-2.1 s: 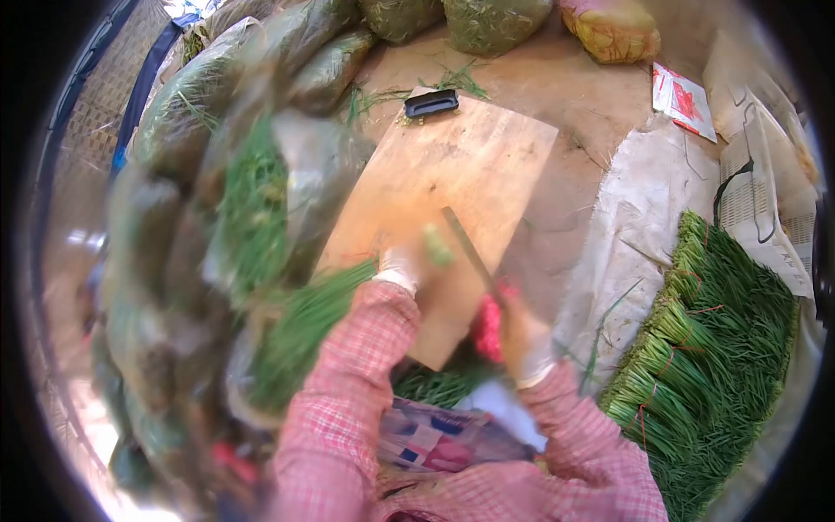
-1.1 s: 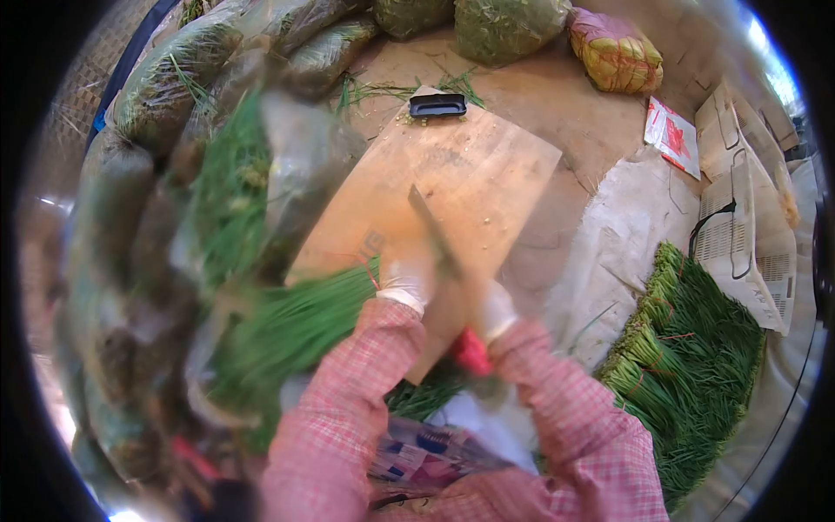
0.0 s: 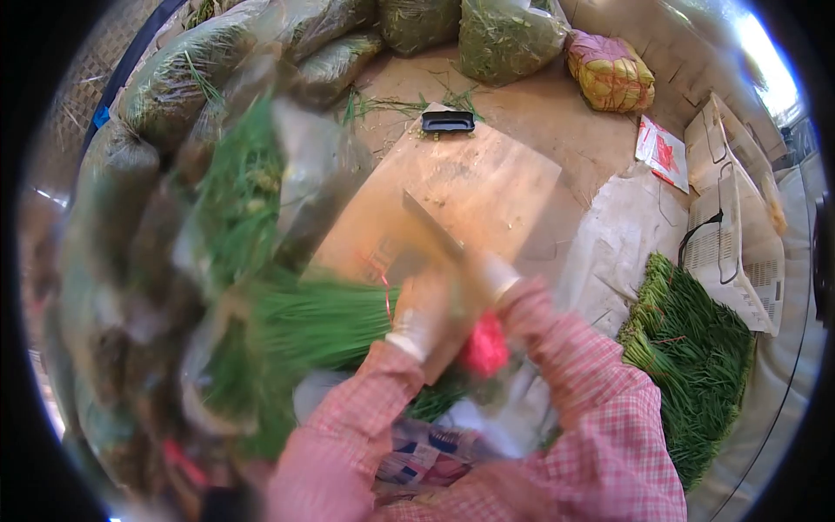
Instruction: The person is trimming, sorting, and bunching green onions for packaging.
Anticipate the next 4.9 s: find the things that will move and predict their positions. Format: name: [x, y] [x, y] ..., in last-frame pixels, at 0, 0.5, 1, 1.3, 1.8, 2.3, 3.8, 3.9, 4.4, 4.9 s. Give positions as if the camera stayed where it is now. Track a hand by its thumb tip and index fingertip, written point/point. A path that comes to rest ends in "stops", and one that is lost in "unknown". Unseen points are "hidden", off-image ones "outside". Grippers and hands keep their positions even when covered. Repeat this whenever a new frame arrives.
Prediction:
cleaver with black handle: [436, 228] [520, 175] stops
green onion bundle tied with red string: [337, 320] [328, 330] [302, 312] [321, 326] [751, 324] [664, 341] hidden hidden hidden hidden
left hand: [447, 312]/[444, 285] [433, 345]/[425, 297] [320, 325]/[283, 286] [335, 343]/[282, 283] [686, 399]/[748, 296] [276, 386]/[237, 343] [301, 466]/[268, 449] [305, 460]/[274, 444] [269, 443]/[266, 435] [228, 413]/[230, 411]
right hand: [467, 261]/[468, 257] [503, 227]/[515, 197] [372, 184]/[390, 163] [372, 370]/[375, 268] [739, 347]/[771, 303] [660, 353]/[670, 325] [517, 317]/[513, 315] [503, 341]/[503, 341] [428, 243]/[405, 229] [223, 397]/[205, 386]

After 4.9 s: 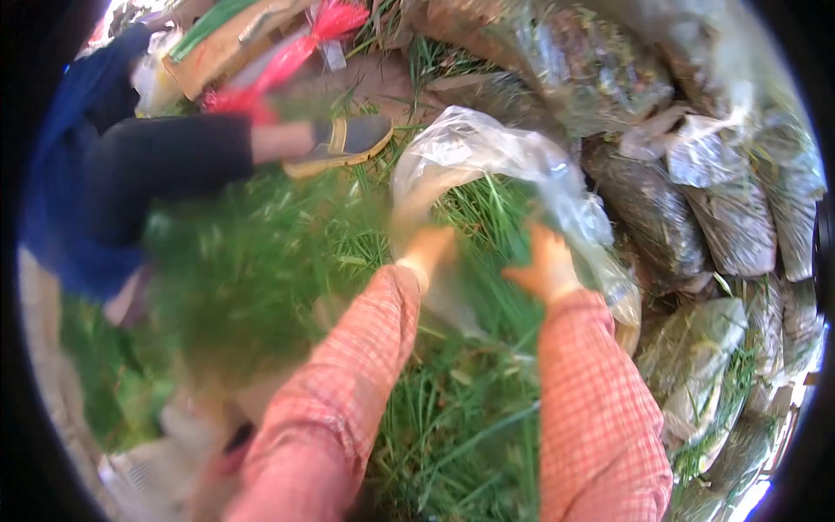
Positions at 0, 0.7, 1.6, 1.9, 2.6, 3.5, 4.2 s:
loose bunch of green onions: [485, 241] [434, 219] [415, 309] [399, 303] [361, 314] outside hidden
left hand: [450, 229]/[452, 232] [406, 220]/[403, 205] [388, 301]/[391, 291] [390, 300]/[390, 289] [339, 313]/[342, 295] unknown
right hand: [511, 274]/[537, 225] [458, 259]/[471, 224] [517, 186]/[514, 175] [431, 240]/[438, 216] [439, 262]/[428, 247] unknown

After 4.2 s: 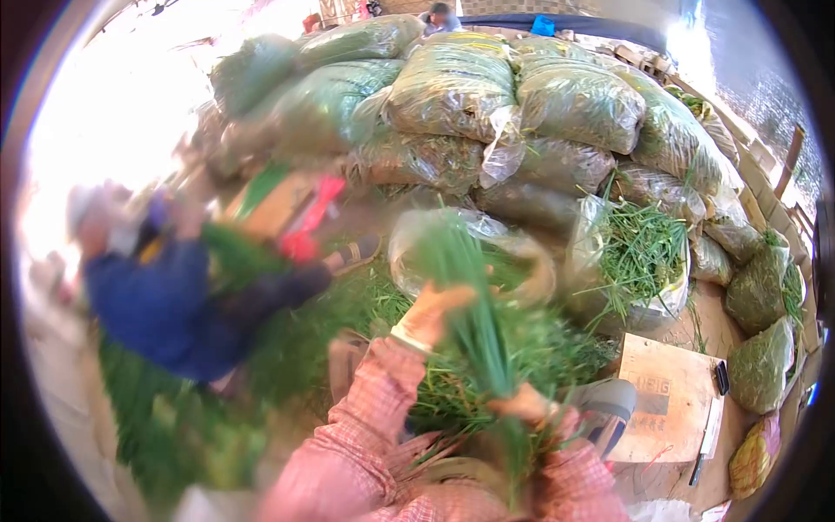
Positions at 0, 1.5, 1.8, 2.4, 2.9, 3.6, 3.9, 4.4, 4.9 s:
loose bunch of green onions: [476, 326] hidden hidden [402, 311] [370, 286] [352, 310] [314, 293] [395, 340] [360, 419]

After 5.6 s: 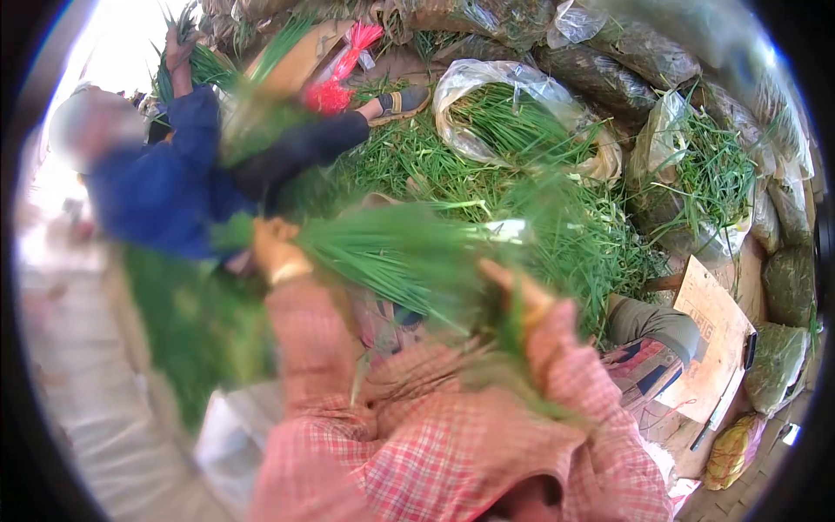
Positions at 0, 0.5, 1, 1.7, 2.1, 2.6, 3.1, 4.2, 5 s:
loose bunch of green onions: [385, 251] [375, 260] [364, 277] [377, 310] [376, 311] [373, 304] [388, 286] [381, 286] [393, 282]
left hand: [259, 220]/[268, 219] [233, 249]/[250, 240] [225, 262]/[241, 273] [249, 261]/[257, 269] [248, 270]/[256, 282] [239, 285]/[248, 287] [271, 295]/[274, 294] [253, 297]/[266, 287] [267, 295]/[283, 296]
right hand: [487, 270]/[482, 252] [590, 245]/[586, 252] [469, 270]/[478, 266] [464, 280]/[462, 256] [549, 255]/[552, 255] [489, 307]/[485, 296] [475, 313]/[460, 310] [451, 283]/[468, 272] [489, 265]/[499, 262]

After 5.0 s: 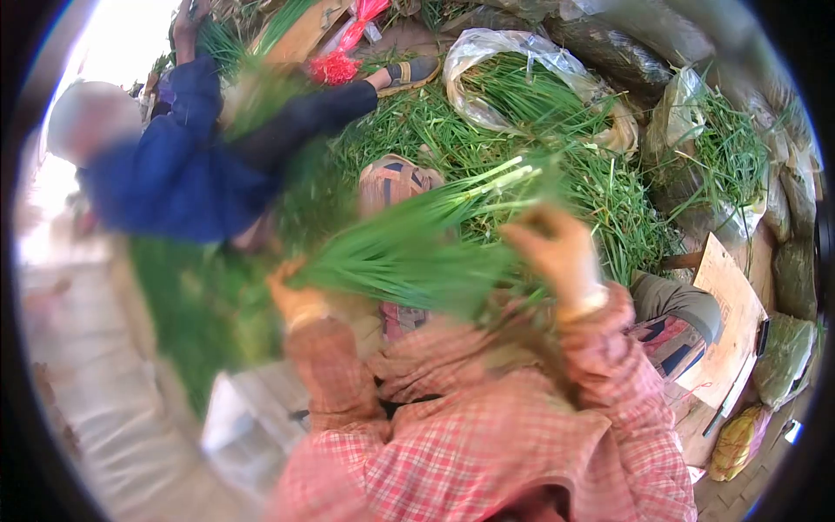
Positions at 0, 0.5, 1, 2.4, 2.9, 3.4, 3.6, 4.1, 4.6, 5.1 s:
left hand: [271, 267]/[288, 268] [258, 269]/[276, 260] [294, 273]/[305, 260] [306, 275]/[317, 271] [287, 273]/[296, 273] [318, 274]/[316, 271] [310, 274]/[310, 270] [311, 271]/[316, 269] [306, 279]/[312, 279] [296, 271]/[303, 277]
right hand: [519, 225]/[528, 224] [478, 211]/[481, 208] [710, 199]/[706, 197] [567, 240]/[562, 247] [459, 243]/[463, 236] [607, 273]/[608, 261] [507, 319]/[512, 297] [634, 245]/[631, 241] [496, 301]/[504, 296] [436, 236]/[438, 227]

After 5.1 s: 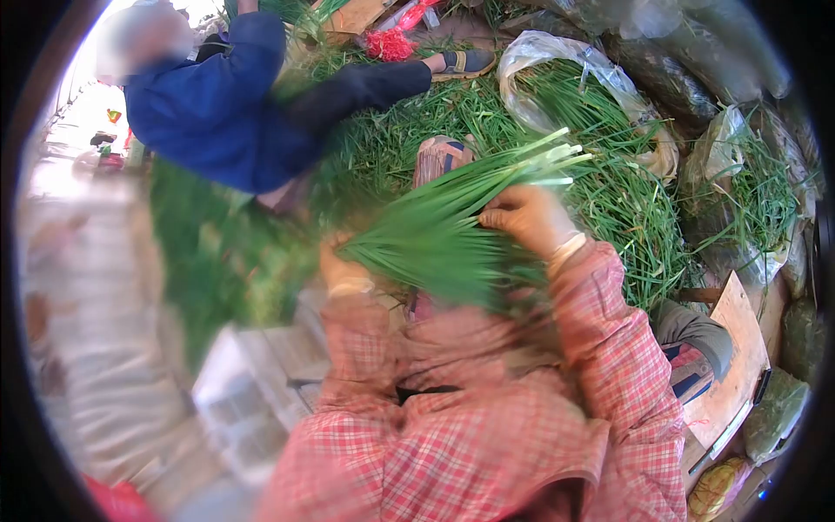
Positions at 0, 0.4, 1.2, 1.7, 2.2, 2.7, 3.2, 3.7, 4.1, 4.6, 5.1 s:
loose bunch of green onions: [437, 232] [451, 233] [450, 237] [451, 241] [704, 229] [732, 297] [701, 323] [693, 331] stops
left hand: [327, 235]/[333, 241] [333, 228]/[342, 234] [347, 234]/[350, 236] [274, 222]/[312, 239] [619, 438]/[631, 431] [643, 222]/[635, 193] [694, 239]/[689, 234] [659, 300]/[671, 286] [665, 323]/[674, 324] [654, 331]/[660, 323] [607, 163]/[608, 158]
right hand: [485, 218]/[486, 211] [528, 208]/[528, 211] [591, 228]/[595, 224] [493, 304]/[444, 313] [713, 280]/[678, 223] [708, 376]/[697, 300] [680, 399]/[671, 333] [668, 401]/[666, 339] [660, 411]/[651, 348] [650, 409]/[641, 346] [659, 412]/[655, 346]

